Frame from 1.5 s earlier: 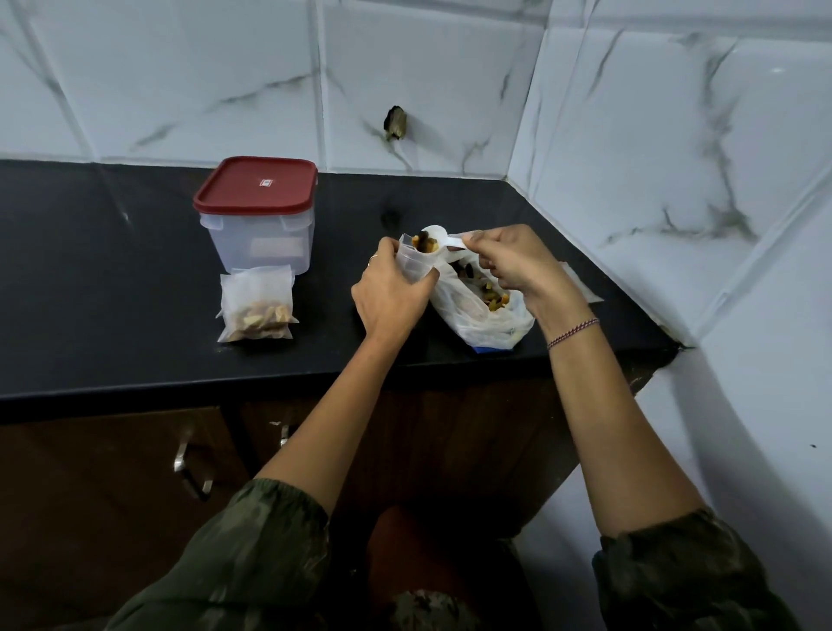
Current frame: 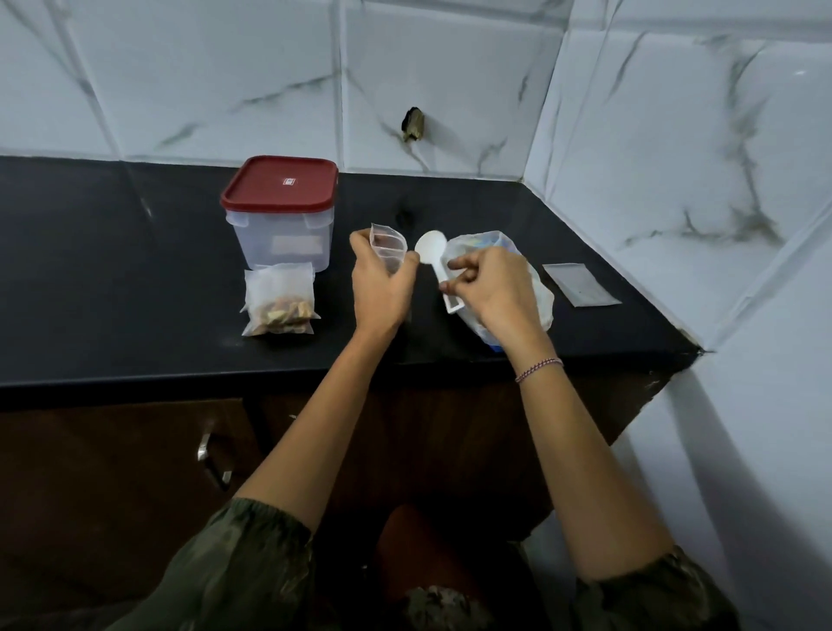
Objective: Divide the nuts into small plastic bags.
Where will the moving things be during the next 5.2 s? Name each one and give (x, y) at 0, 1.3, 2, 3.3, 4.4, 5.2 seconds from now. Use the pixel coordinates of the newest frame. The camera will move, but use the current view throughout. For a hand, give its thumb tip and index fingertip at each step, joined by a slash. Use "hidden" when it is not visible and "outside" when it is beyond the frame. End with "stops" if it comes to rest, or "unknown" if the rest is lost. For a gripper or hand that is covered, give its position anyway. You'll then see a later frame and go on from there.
white plastic measuring spoon: (438, 265) (431, 303) stops
small clear zip bag: (390, 260) (403, 263) (406, 271) (402, 279) (288, 275) (272, 297)
left hand: (409, 251)/(384, 239) (381, 226)/(397, 241) (383, 239)/(386, 249) (398, 243)/(395, 251) (265, 239)/(263, 253) (254, 274)/(254, 268)
right hand: (442, 278)/(449, 262) (419, 263)/(410, 253) (400, 244)/(399, 246) (418, 247)/(408, 255) (321, 236)/(312, 260) (276, 274)/(272, 283)

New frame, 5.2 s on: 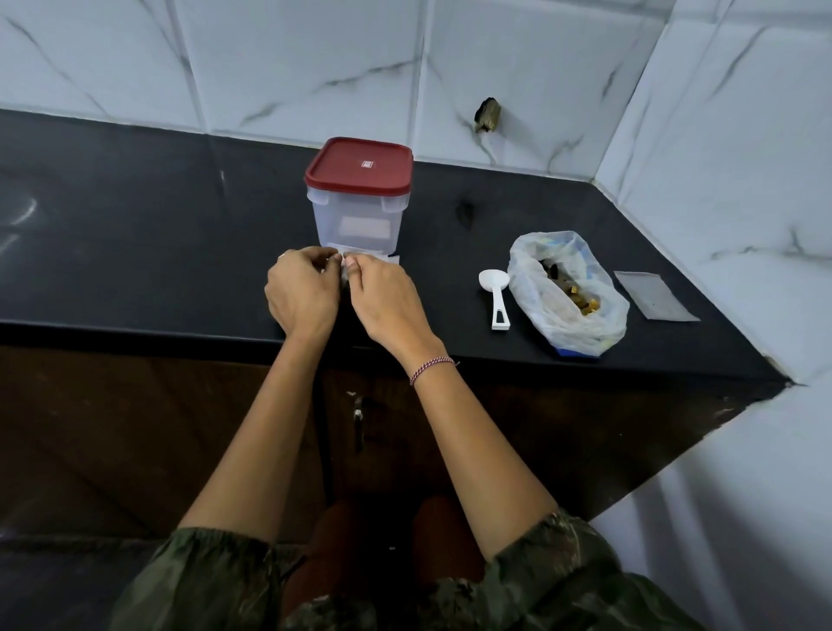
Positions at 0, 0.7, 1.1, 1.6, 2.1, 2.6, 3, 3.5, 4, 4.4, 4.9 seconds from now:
small clear zip bag: (655, 297) (655, 297) (655, 297) (655, 297) (655, 297) (655, 297) (665, 299) (686, 265) (604, 235) (516, 240) (468, 232)
left hand: (331, 252)/(330, 247) (338, 252)/(334, 251) (333, 230)/(332, 228) (413, 204)/(410, 211) (589, 225)/(593, 226) (690, 267)/(669, 272) (681, 286)/(684, 288) (694, 274)/(709, 278) (596, 244)/(605, 226) (489, 245)/(496, 234) (458, 231)/(460, 238)
right hand: (354, 254)/(347, 262) (359, 250)/(361, 289) (399, 233)/(388, 236) (465, 212)/(451, 204) (624, 214)/(610, 212) (676, 293)/(682, 304) (672, 311)/(673, 311) (697, 297)/(711, 269) (631, 257)/(667, 226) (528, 258)/(560, 229) (479, 267)/(480, 253)

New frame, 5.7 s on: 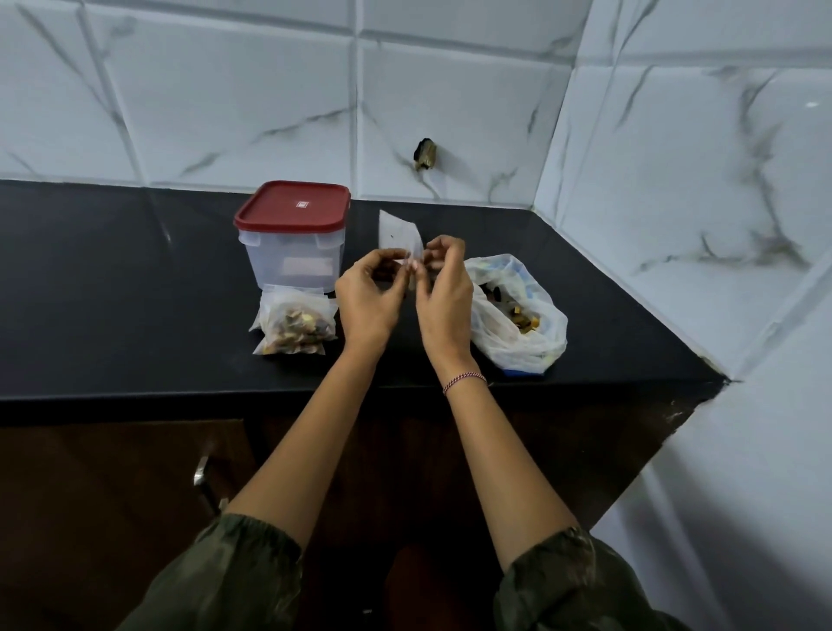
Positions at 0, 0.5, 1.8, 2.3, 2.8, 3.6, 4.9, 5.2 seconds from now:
small clear zip bag: (400, 242) (413, 259) (406, 254) (427, 262) (401, 275) (405, 273) (407, 282) (403, 281)
left hand: (407, 268)/(403, 257) (411, 272)/(404, 245) (384, 282)/(391, 250) (447, 286)/(422, 234) (428, 280)/(413, 248) (412, 293)/(417, 254) (440, 288)/(404, 256) (442, 286)/(401, 253)
right hand: (419, 263)/(431, 246) (420, 256)/(423, 260) (409, 267)/(411, 267) (411, 252)/(426, 255) (403, 283)/(402, 274) (407, 238)/(406, 248) (456, 262)/(465, 243) (428, 309)/(441, 283)

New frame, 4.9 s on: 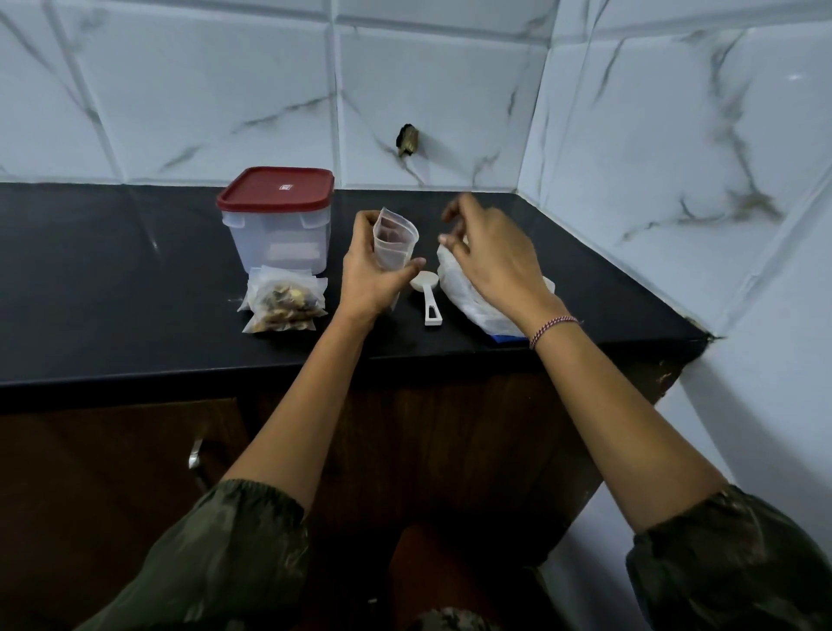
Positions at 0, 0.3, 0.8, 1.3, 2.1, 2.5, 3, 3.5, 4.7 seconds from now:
white plastic measuring spoon: (428, 294) (426, 293) (452, 246) (515, 265) (520, 270) (518, 265) (520, 271) (520, 278) (522, 255)
small clear zip bag: (394, 250) (390, 247) (387, 253) (455, 290) (468, 291) (463, 290) (465, 291) (465, 288) (452, 277)
left hand: (428, 261)/(390, 231) (430, 256)/(387, 228) (425, 254)/(386, 232) (482, 306)/(449, 268) (492, 315)/(455, 272) (489, 315)/(450, 273) (493, 316)/(451, 275) (496, 317)/(451, 281) (491, 285)/(447, 269)
right hand: (442, 231)/(450, 213) (417, 282)/(428, 257) (448, 262)/(450, 243) (540, 241)/(517, 244) (526, 249)/(523, 258) (525, 237)/(518, 252) (534, 250)/(537, 266) (536, 261)/(526, 279) (539, 260)/(530, 262)

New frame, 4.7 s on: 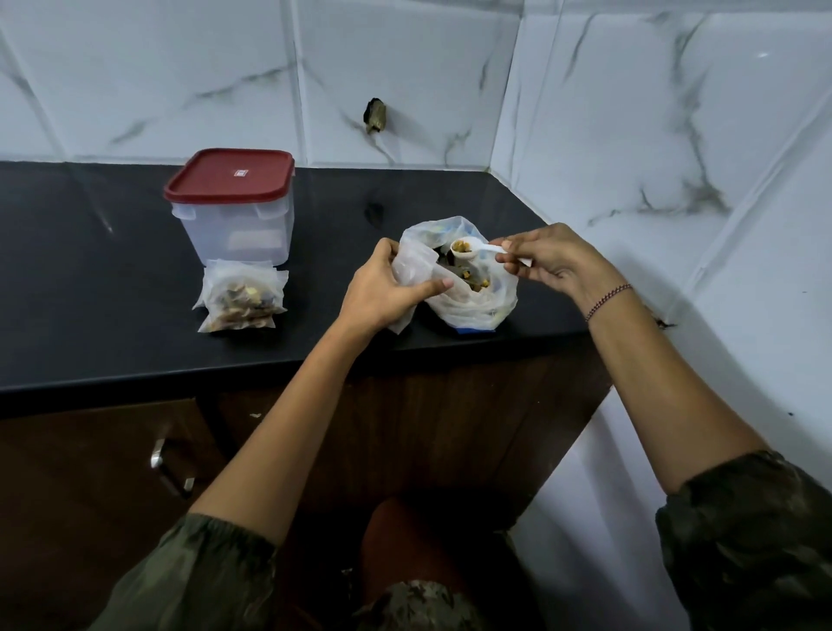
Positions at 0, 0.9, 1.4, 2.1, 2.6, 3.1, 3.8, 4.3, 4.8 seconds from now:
white plastic measuring spoon: (482, 247) (424, 209) (405, 229) (459, 211) (440, 242) (455, 238) (466, 249) (455, 253) (476, 250)
small clear zip bag: (413, 269) (394, 242) (389, 243) (391, 244) (400, 250) stops
left hand: (451, 279)/(409, 261) (422, 252)/(384, 226) (417, 249)/(384, 223) (416, 249)/(382, 230) (421, 265)/(384, 237) (416, 265)/(381, 238) (418, 268)/(384, 238) (421, 273)/(387, 239) (420, 276)/(388, 240)
right hand: (501, 250)/(492, 252) (443, 206)/(435, 203) (430, 244)/(424, 237) (464, 215)/(466, 207) (447, 237)/(444, 232) (468, 231)/(463, 230) (476, 234)/(471, 238) (466, 247)/(458, 245) (489, 237)/(486, 246)

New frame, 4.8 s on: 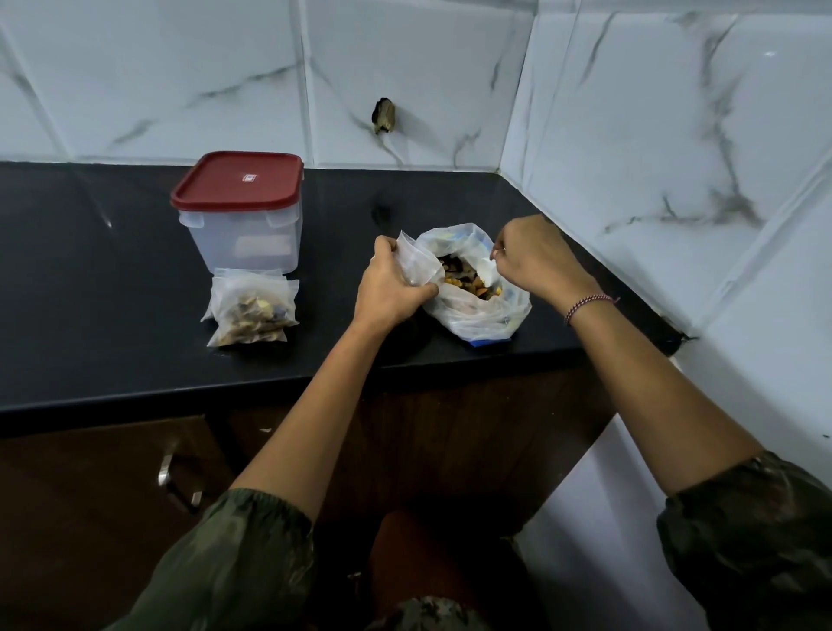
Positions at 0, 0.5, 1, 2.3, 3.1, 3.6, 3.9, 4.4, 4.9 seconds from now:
white plastic measuring spoon: (493, 260) (456, 266) (461, 267) (438, 225) (429, 237) (473, 258) (447, 247) (451, 246) (459, 251)
small clear zip bag: (417, 264) (418, 265) (417, 263) (405, 254) (399, 254) (415, 259) (407, 258) stops
left hand: (435, 286)/(401, 249) (438, 285)/(400, 250) (442, 283)/(399, 250) (433, 259)/(401, 238) (421, 258)/(391, 239) (449, 270)/(394, 243) (427, 275)/(391, 246) stops
right hand: (506, 247)/(503, 255) (464, 259)/(465, 274) (472, 262)/(465, 270) (454, 219)/(442, 221) (441, 239)/(435, 233) (487, 254)/(480, 246) (456, 244)/(452, 241) (461, 240)/(456, 241) (471, 243)/(463, 245)

